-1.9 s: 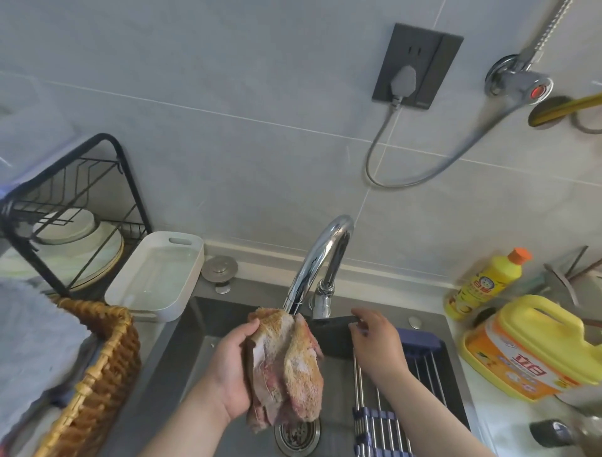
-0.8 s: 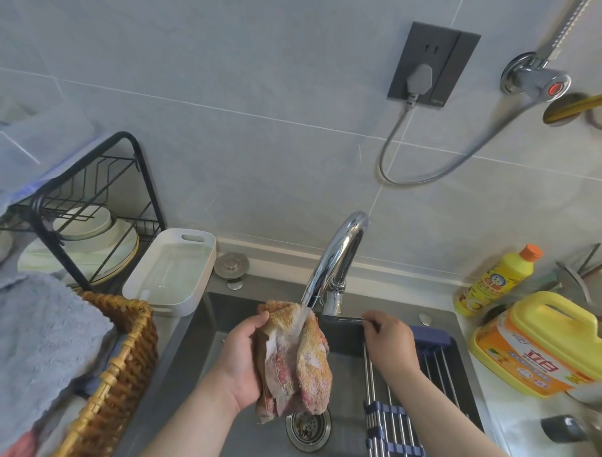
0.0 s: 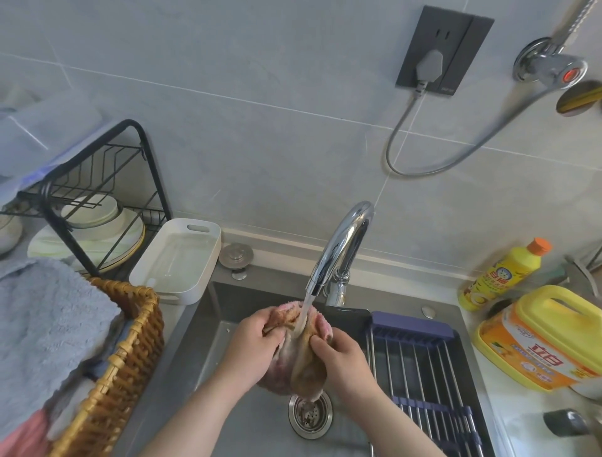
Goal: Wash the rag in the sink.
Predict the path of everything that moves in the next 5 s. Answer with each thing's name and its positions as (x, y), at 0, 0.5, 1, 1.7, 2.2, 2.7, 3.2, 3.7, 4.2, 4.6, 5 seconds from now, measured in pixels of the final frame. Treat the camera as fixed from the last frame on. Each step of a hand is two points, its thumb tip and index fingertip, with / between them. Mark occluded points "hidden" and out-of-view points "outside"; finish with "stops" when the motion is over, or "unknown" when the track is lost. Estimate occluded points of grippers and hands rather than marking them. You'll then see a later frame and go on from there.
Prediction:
pink and white rag: (295, 353) (287, 359) (300, 370) (296, 366) (283, 343) (280, 347) (296, 356) (299, 335) (320, 337) (302, 339) (305, 343)
left hand: (282, 327)/(294, 310) (276, 310)/(282, 316) (287, 311)/(299, 328) (285, 311)/(296, 325) (292, 341)/(271, 314) (280, 321)/(269, 309) (287, 320)/(282, 309) (284, 320)/(285, 302) (289, 339)/(313, 319) (284, 325)/(285, 308) (280, 323)/(284, 315)
right hand: (310, 340)/(304, 336) (298, 326)/(294, 332) (307, 335)/(312, 337) (311, 330)/(309, 334) (297, 322)/(285, 322) (286, 331)/(285, 324) (307, 318)/(301, 319) (307, 329)/(307, 311) (331, 326)/(331, 312) (315, 349)/(305, 330) (325, 338)/(316, 321)

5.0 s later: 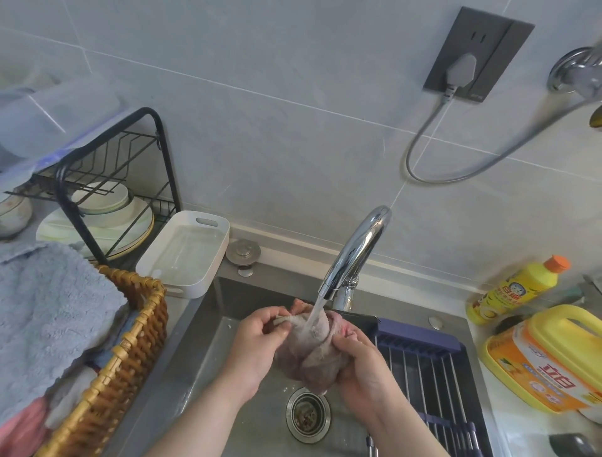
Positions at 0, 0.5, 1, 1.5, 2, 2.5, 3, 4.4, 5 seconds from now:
pink and white rag: (311, 347) (306, 358) (296, 359) (298, 339) (311, 353) (305, 355) (301, 359) (299, 377) (276, 342)
left hand: (287, 325)/(292, 317) (279, 321)/(286, 316) (281, 326)/(286, 320) (240, 293)/(247, 291) (242, 296)/(251, 294) (262, 315)/(279, 337) (285, 342)/(308, 334) (292, 327)/(295, 333) (243, 285)/(250, 288)
right hand: (332, 343)/(324, 325) (321, 349)/(328, 346) (302, 347)/(298, 334) (333, 330)/(329, 328) (332, 329)/(323, 329) (322, 326)/(312, 325) (316, 392)/(296, 382) (310, 349)/(310, 341) (306, 362)/(299, 347)

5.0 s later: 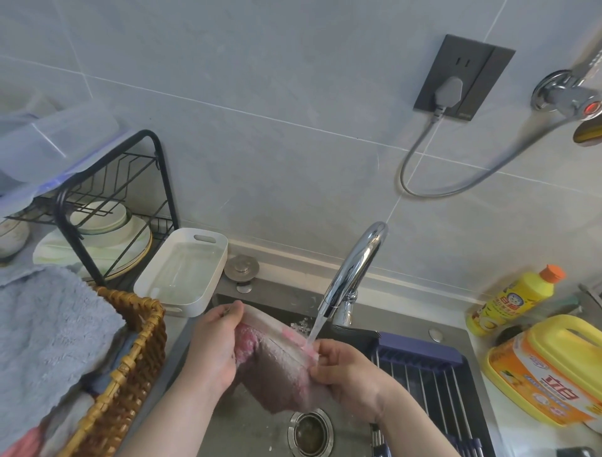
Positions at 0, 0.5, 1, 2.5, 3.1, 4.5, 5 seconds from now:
pink and white rag: (276, 360) (291, 380) (292, 402) (304, 400) (293, 400) (269, 367) (299, 393)
left hand: (242, 302)/(248, 306) (261, 316)/(265, 324) (284, 349)/(280, 359) (300, 353)/(315, 384) (292, 355)/(306, 347) (252, 326)/(252, 316) (297, 347)/(305, 372)
right hand: (307, 380)/(299, 365) (300, 370)/(299, 361) (298, 422)/(278, 399) (324, 372)/(316, 359) (328, 374)/(292, 381) (303, 361)/(295, 354) (292, 389)/(284, 382)

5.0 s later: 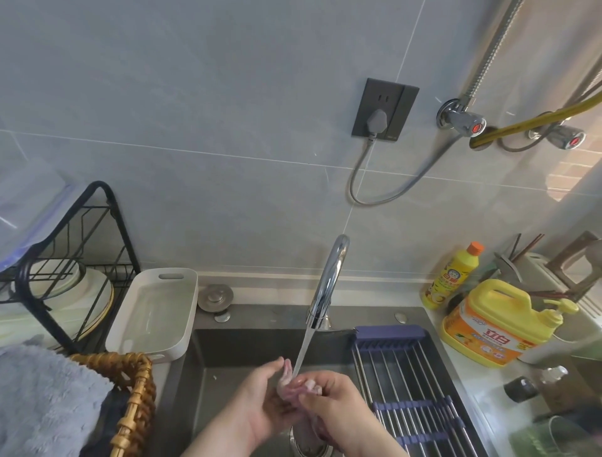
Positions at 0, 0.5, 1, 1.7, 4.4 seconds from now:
pink and white rag: (303, 403) (288, 394) (300, 405) (292, 402) (321, 379)
left hand: (291, 363)/(303, 384) (280, 396)/(293, 379) (265, 405)/(285, 412) (276, 393)/(292, 368) (281, 382)/(307, 399)
right hand: (297, 402)/(289, 397) (314, 409)/(296, 428) (315, 379)/(310, 369) (313, 401)/(292, 378) (354, 345)/(341, 339)

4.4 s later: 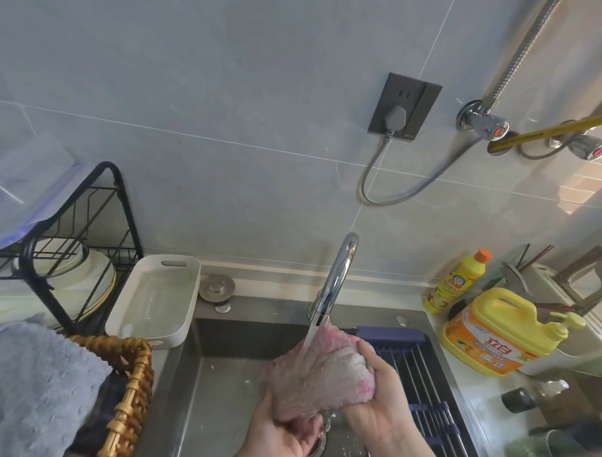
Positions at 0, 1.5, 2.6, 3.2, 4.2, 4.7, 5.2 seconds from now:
pink and white rag: (320, 375) (299, 385) (274, 402) (275, 415) (358, 450) (368, 408) (357, 358)
chrome faucet lever: (343, 332) (343, 332) (335, 316) (345, 326) stops
left hand: (279, 375)/(304, 394) (291, 348)/(292, 371) (266, 394)/(272, 389) (264, 405)/(269, 391) (322, 448)/(324, 410) outside/(379, 397) (362, 404)/(353, 350)
right hand: (356, 344)/(343, 336) (302, 361)/(304, 385) (330, 310)/(321, 311) (323, 330)/(321, 336) (382, 375)/(396, 378) (378, 368)/(384, 346) (438, 374)/(398, 319)

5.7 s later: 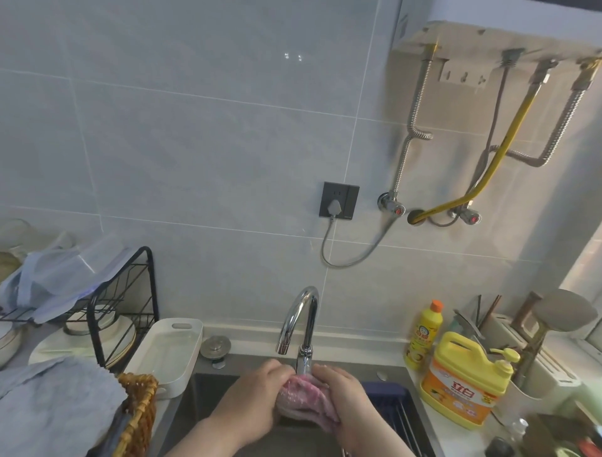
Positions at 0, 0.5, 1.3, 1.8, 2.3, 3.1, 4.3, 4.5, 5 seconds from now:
pink and white rag: (306, 399) (288, 395) (281, 403) (300, 393) (299, 394) (301, 398) (299, 400) (290, 392) (279, 399)
left hand: (273, 394)/(297, 370) (290, 421)/(307, 410) (277, 428)/(305, 422) (274, 404)/(282, 386) (257, 396)/(277, 380) (264, 404)/(285, 386) (266, 419)/(282, 394) (282, 400)/(283, 391) (266, 439)/(273, 432)
right hand: (305, 378)/(300, 383) (306, 362)/(294, 363) (300, 372)/(285, 350) (305, 353)/(285, 393) (302, 380)/(303, 371) (301, 383)/(293, 387) (291, 373)/(286, 384) (307, 369)/(303, 378) (294, 376)/(294, 384)

